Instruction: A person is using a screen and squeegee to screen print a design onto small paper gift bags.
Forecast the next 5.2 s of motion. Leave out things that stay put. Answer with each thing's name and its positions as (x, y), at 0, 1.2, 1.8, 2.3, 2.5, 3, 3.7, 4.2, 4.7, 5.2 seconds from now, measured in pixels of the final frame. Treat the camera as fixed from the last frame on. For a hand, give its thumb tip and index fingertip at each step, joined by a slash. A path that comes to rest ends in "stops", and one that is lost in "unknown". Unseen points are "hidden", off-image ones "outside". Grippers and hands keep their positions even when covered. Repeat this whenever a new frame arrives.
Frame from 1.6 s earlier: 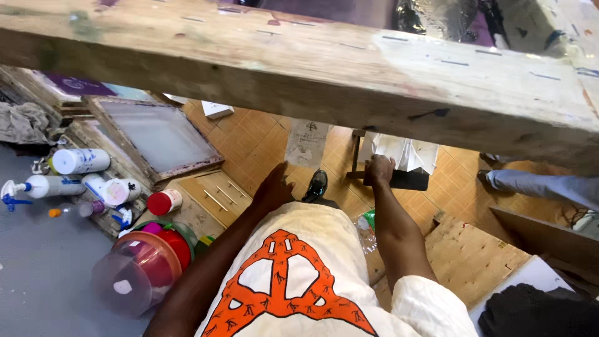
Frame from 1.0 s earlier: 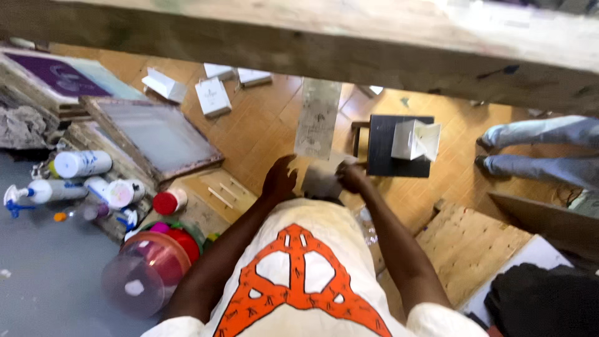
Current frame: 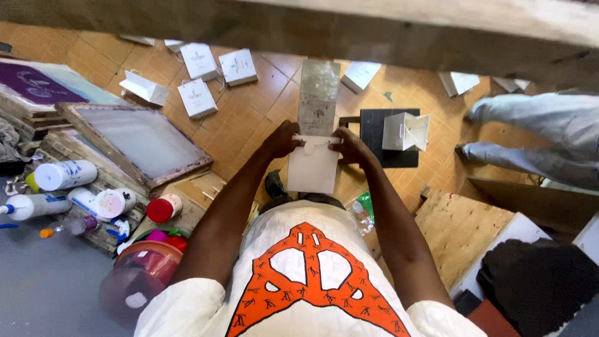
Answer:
white paper gift bag: (313, 166) (313, 128) stops
left hand: (305, 143)/(299, 135) (285, 107)/(272, 90) (296, 137)/(292, 132) (293, 136)/(291, 132) (292, 135)/(291, 132) (294, 137)/(290, 131) (299, 150)/(287, 132) (302, 152)/(294, 129) (304, 153)/(296, 131) (310, 140)/(322, 127)
right hand: (330, 160)/(332, 139) (345, 116)/(351, 104) (336, 139)/(337, 134) (338, 137)/(337, 135) (337, 137)/(336, 135) (334, 137)/(341, 129) (321, 150)/(342, 131) (321, 154)/(337, 129) (322, 153)/(338, 130) (321, 152)/(333, 132)

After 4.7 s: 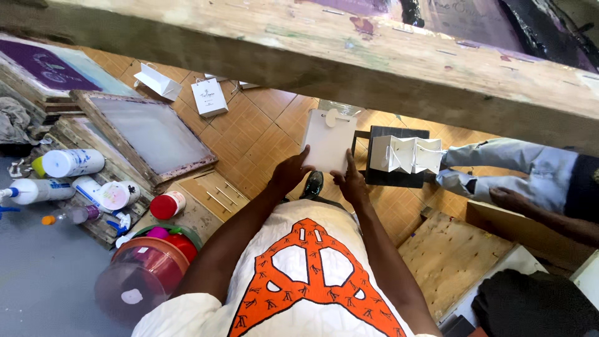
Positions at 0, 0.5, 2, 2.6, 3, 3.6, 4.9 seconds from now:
wooden screen printing frame: (346, 26) (346, 26) (358, 7) (324, 82) (320, 86) (322, 88) (329, 93)
ink-covered squeegee: hidden hidden hidden outside outside (339, 43) (314, 148)
left hand: (315, 169)/(309, 146) (320, 155)/(334, 143) (320, 160)/(331, 144) (303, 206)/(296, 201) (302, 186)/(295, 199) (304, 183)/(303, 188) (311, 186)/(307, 184)
right hand: (333, 171)/(350, 149) (331, 169)/(345, 150) (560, 140)/(588, 102) (340, 187)/(351, 192) (376, 40)/(376, 47) (361, 40)/(351, 34) (339, 158)/(330, 145)

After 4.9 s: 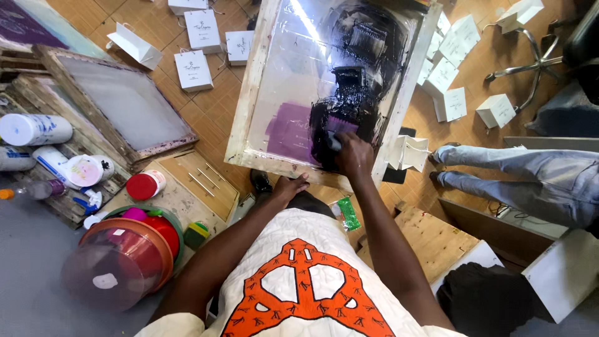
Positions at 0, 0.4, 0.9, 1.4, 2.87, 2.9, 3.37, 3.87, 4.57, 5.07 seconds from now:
wooden screen printing frame: (332, 82) (332, 81) (332, 84) (325, 83) (406, 50) (402, 40) (442, 25) (436, 30) stops
ink-covered squeegee: (335, 143) (328, 162) (364, 119) (384, 23) hidden hidden hidden hidden hidden hidden
white paper gift bag: hidden hidden hidden hidden (348, 148) (348, 148) (329, 134) (330, 134) (307, 182) (169, 114)
left hand: (306, 176)/(301, 173) (308, 175)/(303, 172) (305, 172)/(302, 172) (300, 174)/(292, 186) (315, 132)/(323, 143) (313, 126)/(321, 137) (315, 152)/(301, 160) (324, 153)/(305, 154) (279, 176)/(287, 187) (138, 114)/(164, 122)
right hand: (343, 151)/(336, 138) (338, 173)/(329, 158) (376, 124)/(371, 107) (393, 22)/(392, 18) outside outside outside (342, 153)/(348, 141) (355, 183)/(350, 187) (337, 197)/(339, 205)

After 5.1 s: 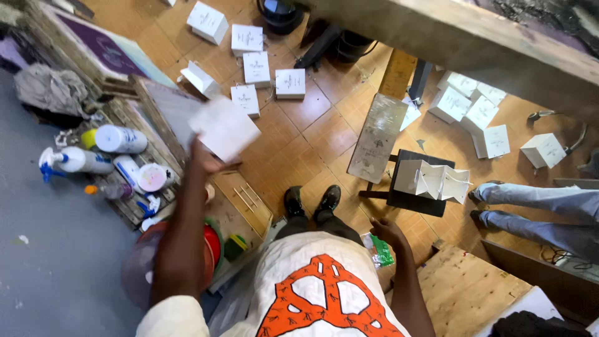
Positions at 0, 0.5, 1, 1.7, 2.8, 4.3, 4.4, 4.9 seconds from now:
white paper gift bag: (225, 128) (188, 30) (188, 30) (188, 30) (188, 30) (188, 30) (188, 30) hidden
white paper gift bag: (418, 179) (418, 179) (418, 179) (432, 178) (357, 195) (358, 180) (360, 174) (370, 146)
left hand: (203, 124)/(220, 135) (247, 138)/(246, 147) (303, 148)/(310, 160) (359, 164)/(344, 158) (340, 215)/(351, 205) (347, 156)/(343, 146) (350, 149)/(346, 140) (353, 111)/(345, 103)
right hand: (370, 216)/(372, 225) (364, 233)/(366, 241) (374, 230)/(372, 237) (406, 188)/(420, 182) (356, 217)/(348, 213) (375, 168)/(382, 160) (379, 159)/(384, 151) (402, 137)/(405, 134)

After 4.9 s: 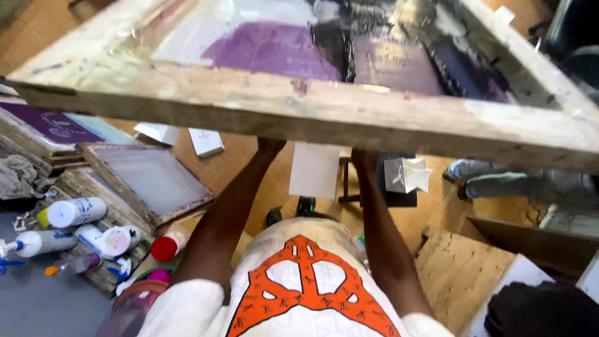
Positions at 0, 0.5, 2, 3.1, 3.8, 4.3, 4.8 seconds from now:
left hand: (294, 138)/(286, 131) (297, 179)/(294, 178) (301, 190)/(292, 174) (302, 196)/(296, 175) (310, 179)/(319, 170) stops
right hand: (349, 151)/(351, 147) (332, 184)/(337, 177) (324, 193)/(341, 173) (319, 196)/(336, 176) (325, 177)/(337, 169) (319, 154)/(326, 157) (334, 171)/(325, 166)

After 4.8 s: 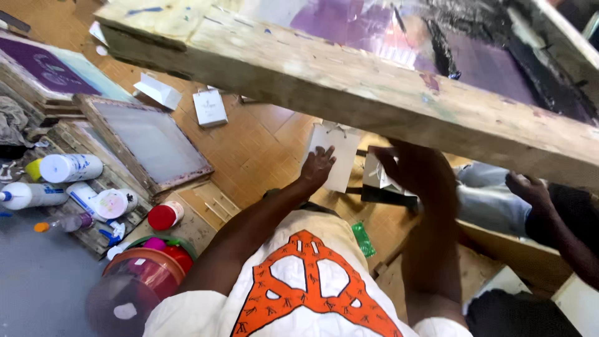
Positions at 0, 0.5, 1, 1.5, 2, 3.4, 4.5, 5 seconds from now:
wooden screen printing frame: (393, 51) (376, 95) (340, 106) (324, 99) (331, 103) (328, 113) (335, 116) (334, 119)
ink-covered squeegee: hidden hidden (395, 32) (370, 37) (360, 79) (366, 146) (338, 182) (373, 141)
white paper gift bag: (331, 155) (332, 184) hidden hidden hidden hidden hidden hidden
left hand: (325, 165)/(333, 157) (325, 194)/(326, 177) (291, 188)/(292, 190) (289, 187)/(280, 193) (288, 190)/(278, 201) (290, 192)/(282, 189) (299, 191)/(289, 189) (297, 191)/(292, 193)
right hand: (388, 161)/(378, 155) (428, 204)/(433, 182) (388, 109)/(391, 113) (374, 34)/(383, 9) (372, 75)/(365, 69) (373, 153)/(374, 140) (343, 180)/(346, 184) (368, 135)/(378, 133)

